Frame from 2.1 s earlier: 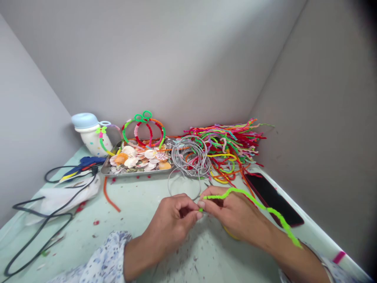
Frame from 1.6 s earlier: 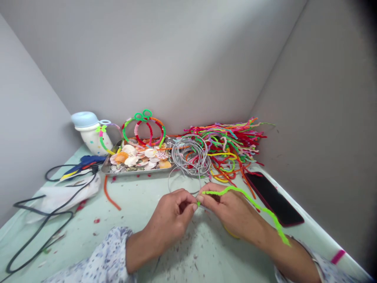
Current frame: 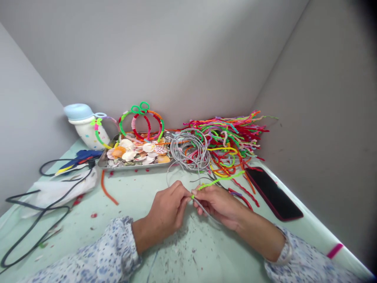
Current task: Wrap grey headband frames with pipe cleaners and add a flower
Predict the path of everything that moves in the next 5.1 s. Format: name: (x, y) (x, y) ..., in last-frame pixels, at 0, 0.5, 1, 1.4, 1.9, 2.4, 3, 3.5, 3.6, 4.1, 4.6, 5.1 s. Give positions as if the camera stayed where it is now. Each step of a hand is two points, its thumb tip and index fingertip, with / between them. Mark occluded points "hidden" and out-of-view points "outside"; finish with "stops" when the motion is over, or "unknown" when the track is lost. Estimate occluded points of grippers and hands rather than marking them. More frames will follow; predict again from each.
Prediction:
lime green pipe cleaner: (219, 180) (215, 181) (211, 182) (206, 188) (216, 185) (199, 204) (207, 215) (209, 219) (209, 219) (210, 221) (208, 218) (206, 216)
grey headband frame: (207, 213) (208, 217) (208, 219) (201, 202) (203, 199) (195, 195) stops
left hand: (187, 199)/(192, 200) (186, 206)/(195, 205) (189, 208)/(197, 206) (187, 194)/(190, 198) (191, 195)/(191, 202) (191, 191)/(187, 201) (192, 191)/(187, 203) (192, 192)/(190, 201) stops
right hand: (191, 192)/(193, 201) (192, 203)/(197, 209) (192, 203)/(195, 211) (204, 207)/(214, 219) (210, 201)/(216, 212) (203, 196)/(195, 194) (199, 200)/(193, 200) (199, 200)/(193, 199) (200, 201)/(194, 201) (201, 204)/(193, 202) (203, 200)/(194, 198) (202, 197)/(195, 196)

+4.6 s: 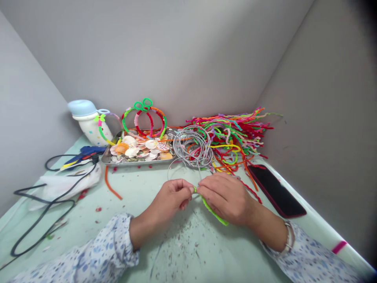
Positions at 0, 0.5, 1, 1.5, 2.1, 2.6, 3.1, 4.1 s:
lime green pipe cleaner: (212, 212) (210, 210) (209, 208) (209, 192) (201, 177) (214, 202) (229, 220) (251, 194)
grey headband frame: (197, 189) (197, 188) (197, 182) (202, 180) (199, 164) (201, 180) (197, 183) (200, 188)
left hand: (194, 191)/(194, 195) (196, 189)/(194, 195) (196, 191)/(195, 194) (185, 177)/(183, 183) (179, 169)/(177, 175) (192, 182)/(190, 189) (196, 186)/(197, 192) (194, 193)/(196, 198)
right hand: (206, 194)/(198, 193) (205, 192)/(199, 191) (203, 190)/(198, 189) (213, 177)/(205, 169) (214, 188)/(215, 191) (214, 183)/(207, 182) (205, 189)/(198, 188) (204, 188)/(202, 194)

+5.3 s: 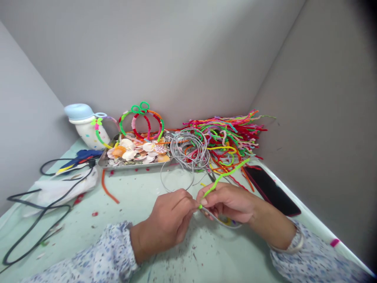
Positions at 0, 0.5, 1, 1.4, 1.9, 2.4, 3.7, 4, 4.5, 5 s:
lime green pipe cleaner: (223, 176) (217, 177) (218, 176) (214, 179) (220, 176) (199, 194) (200, 196) (207, 205) (213, 214) (214, 214)
grey headband frame: (219, 222) (217, 223) (211, 211) (200, 196) (201, 195) (202, 196) (202, 193) (201, 196) stops
left hand: (190, 210)/(200, 209) (188, 214)/(200, 215) (188, 200)/(194, 199) (188, 192)/(192, 190) (189, 193)/(193, 195) (192, 194)/(195, 197) (194, 192)/(191, 199) (193, 194)/(191, 202) (194, 195)/(191, 205) (197, 198)/(188, 208)
right hand: (204, 206)/(204, 209) (206, 211)/(204, 213) (200, 200)/(202, 211) (206, 199)/(219, 210) (209, 197)/(211, 208) (209, 196)/(211, 206) (210, 195)/(215, 205) stops

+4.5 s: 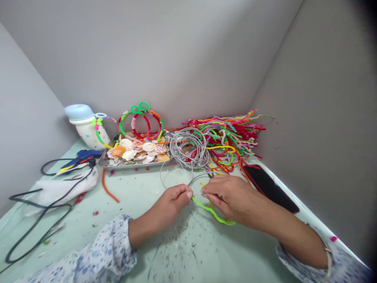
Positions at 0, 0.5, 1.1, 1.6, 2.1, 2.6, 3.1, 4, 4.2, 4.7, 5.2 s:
lime green pipe cleaner: (212, 211) (213, 211) (224, 216) (224, 216) (222, 179) (209, 169) (213, 170) (208, 168) (208, 169) (206, 169) (206, 165)
left hand: (194, 193)/(191, 203) (196, 196)/(188, 205) (196, 196)/(194, 198) (193, 197)/(193, 197) (195, 196)/(191, 199) (194, 197)/(189, 200) (194, 195)/(192, 198) (191, 193)/(190, 199) (191, 192)/(190, 198) (189, 193)/(187, 200) (184, 185)/(188, 195)
right hand: (208, 195)/(213, 203) (209, 196)/(215, 205) (210, 192)/(219, 203) (210, 194)/(220, 205) (208, 195)/(216, 205) (208, 197)/(215, 208) (208, 194)/(217, 203) (206, 195)/(213, 204) (205, 194)/(210, 203) (203, 196)/(206, 205) (204, 189)/(202, 195)

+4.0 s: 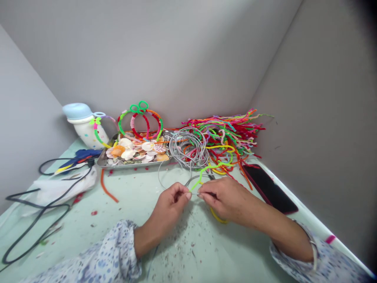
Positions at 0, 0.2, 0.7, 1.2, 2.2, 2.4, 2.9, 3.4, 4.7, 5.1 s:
lime green pipe cleaner: (207, 168) (207, 168) (206, 168) (206, 165) (203, 156) (204, 164) (197, 175) (188, 186) (189, 189) (189, 190)
grey headband frame: (197, 195) (197, 195) (196, 195) (197, 188) (200, 175) (206, 181) (205, 179) (208, 180) (204, 180) (205, 177)
left hand: (191, 193)/(189, 198) (191, 192)/(189, 198) (188, 193)/(187, 200) (184, 185)/(187, 194) (182, 181)/(181, 190) (185, 184)/(183, 194) (185, 184)/(183, 194) (186, 185)/(183, 196) (187, 189)/(188, 197) (187, 192)/(189, 198)
right hand: (205, 195)/(213, 204) (205, 194)/(209, 203) (202, 196)/(205, 205) (203, 189)/(202, 195) (194, 187)/(190, 182) (193, 187)/(189, 179) (192, 187)/(186, 183) (193, 187)/(186, 187) (193, 186)/(191, 192) (194, 187)/(190, 191)

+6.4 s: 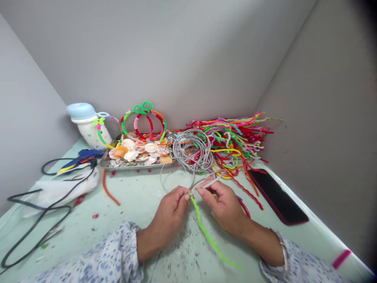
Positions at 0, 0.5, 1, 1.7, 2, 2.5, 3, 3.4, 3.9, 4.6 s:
lime green pipe cleaner: (207, 236) (215, 227) (209, 232) (196, 237) (188, 212) (187, 170) (185, 169) (186, 169) (187, 172) (194, 170)
grey headband frame: (209, 183) (209, 181) (211, 184) (215, 191) (217, 194) (217, 194) (212, 186) (212, 188) (213, 191) (215, 193)
right hand: (200, 189)/(198, 194) (201, 187)/(201, 192) (197, 197)/(189, 191) (195, 197)/(192, 196) (196, 198)/(195, 198) (196, 198)/(200, 200) (202, 191)/(201, 191) (200, 193)/(200, 194) (200, 195)/(199, 196) (198, 198)/(193, 193)

